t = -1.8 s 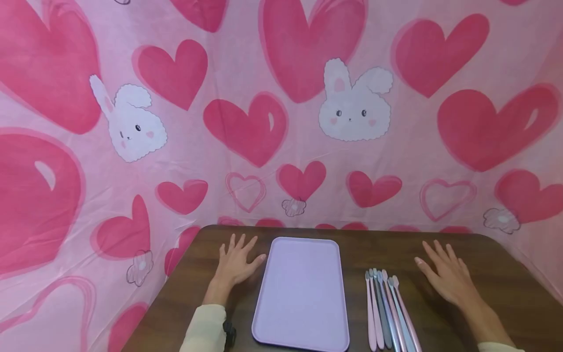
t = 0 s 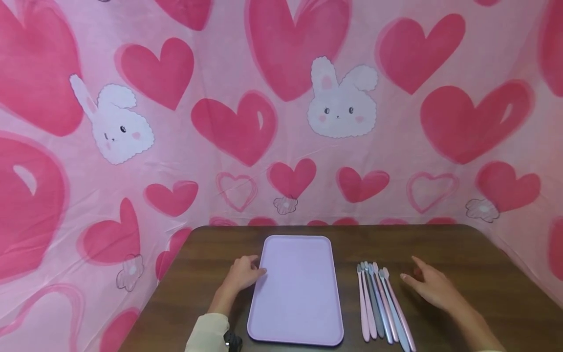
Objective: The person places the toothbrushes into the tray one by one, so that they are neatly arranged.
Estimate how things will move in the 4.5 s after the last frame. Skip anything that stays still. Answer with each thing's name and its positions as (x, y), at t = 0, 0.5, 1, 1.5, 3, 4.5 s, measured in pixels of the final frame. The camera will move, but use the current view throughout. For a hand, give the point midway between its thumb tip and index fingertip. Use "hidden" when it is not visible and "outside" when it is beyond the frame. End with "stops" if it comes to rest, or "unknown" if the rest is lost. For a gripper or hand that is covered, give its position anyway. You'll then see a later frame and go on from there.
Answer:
shiny pink toothbrush: (398, 306) (398, 306) (398, 306) (398, 307) (401, 310) (387, 290)
right hand: (411, 267) (405, 289) (401, 298) (399, 299) (400, 306) (385, 285)

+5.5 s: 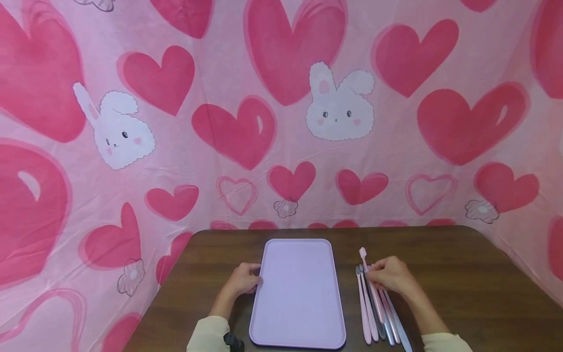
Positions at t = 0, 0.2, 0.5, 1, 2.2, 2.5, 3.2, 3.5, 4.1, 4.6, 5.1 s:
shiny pink toothbrush: (373, 286) (368, 284) (362, 282) (357, 281) (340, 285) (337, 284) (333, 290) stops
right hand: (371, 280) (366, 279) (360, 277) (355, 276) (339, 281) (336, 280) (331, 283) stops

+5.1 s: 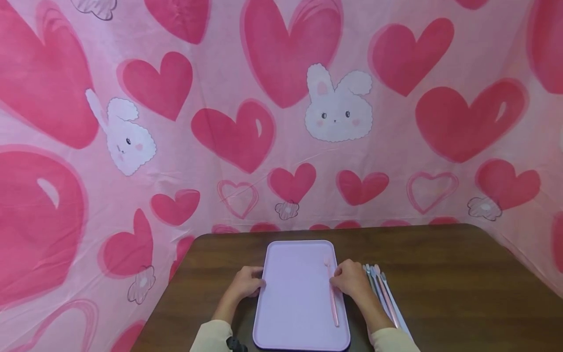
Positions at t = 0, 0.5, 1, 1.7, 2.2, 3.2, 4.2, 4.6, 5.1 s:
light blue toothbrush: (396, 310) (396, 310) (396, 310) (396, 310) (396, 310) (396, 310) (396, 310) (410, 305) (413, 305)
right hand: (335, 284) (342, 281) (368, 273) (398, 277) (403, 287) (399, 294) (397, 301) stops

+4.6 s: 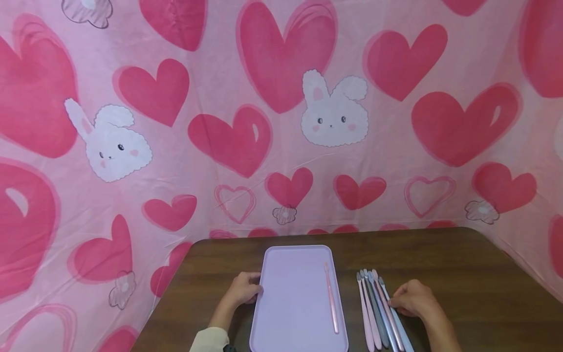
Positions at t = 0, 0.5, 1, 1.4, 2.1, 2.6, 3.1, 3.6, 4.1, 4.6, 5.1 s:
light blue toothbrush: (395, 316) (395, 316) (396, 315) (398, 314) (394, 304) (389, 300) (382, 296) (373, 288) (364, 287) (354, 288) (346, 288)
right hand: (394, 307) (393, 307) (392, 306) (394, 301) (391, 293) (386, 288) (380, 285) (373, 278) (362, 277) (352, 278) (343, 278)

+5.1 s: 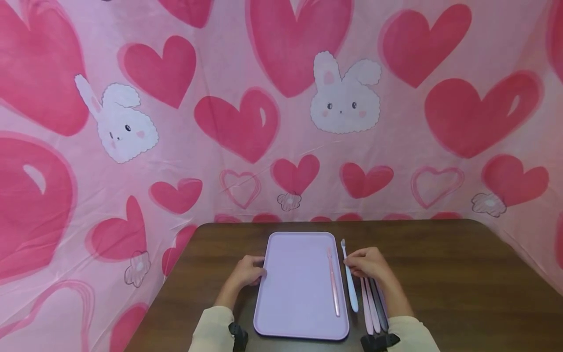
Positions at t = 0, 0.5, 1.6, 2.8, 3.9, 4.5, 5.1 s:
light blue toothbrush: (349, 276) (339, 275) (329, 277) (329, 280) stops
right hand: (346, 265) (337, 265) (327, 268) (329, 270) (352, 261) (363, 262) (376, 264)

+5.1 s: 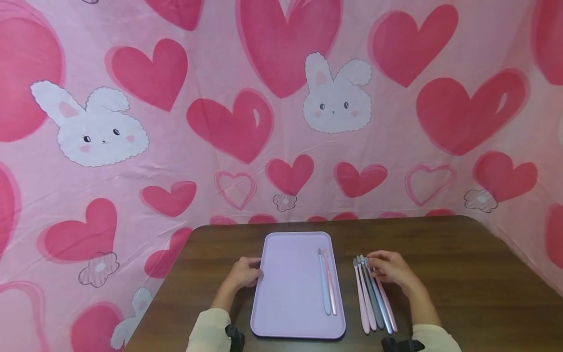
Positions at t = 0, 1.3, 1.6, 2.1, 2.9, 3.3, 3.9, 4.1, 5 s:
shiny pink toothbrush: (384, 294) (384, 294) (384, 294) (384, 294) (384, 294) (386, 290) (384, 283) (383, 282) (378, 277)
right hand: (371, 262) (381, 278) (381, 281) (381, 287) (382, 286) (383, 285) (382, 277) (382, 274) (376, 270)

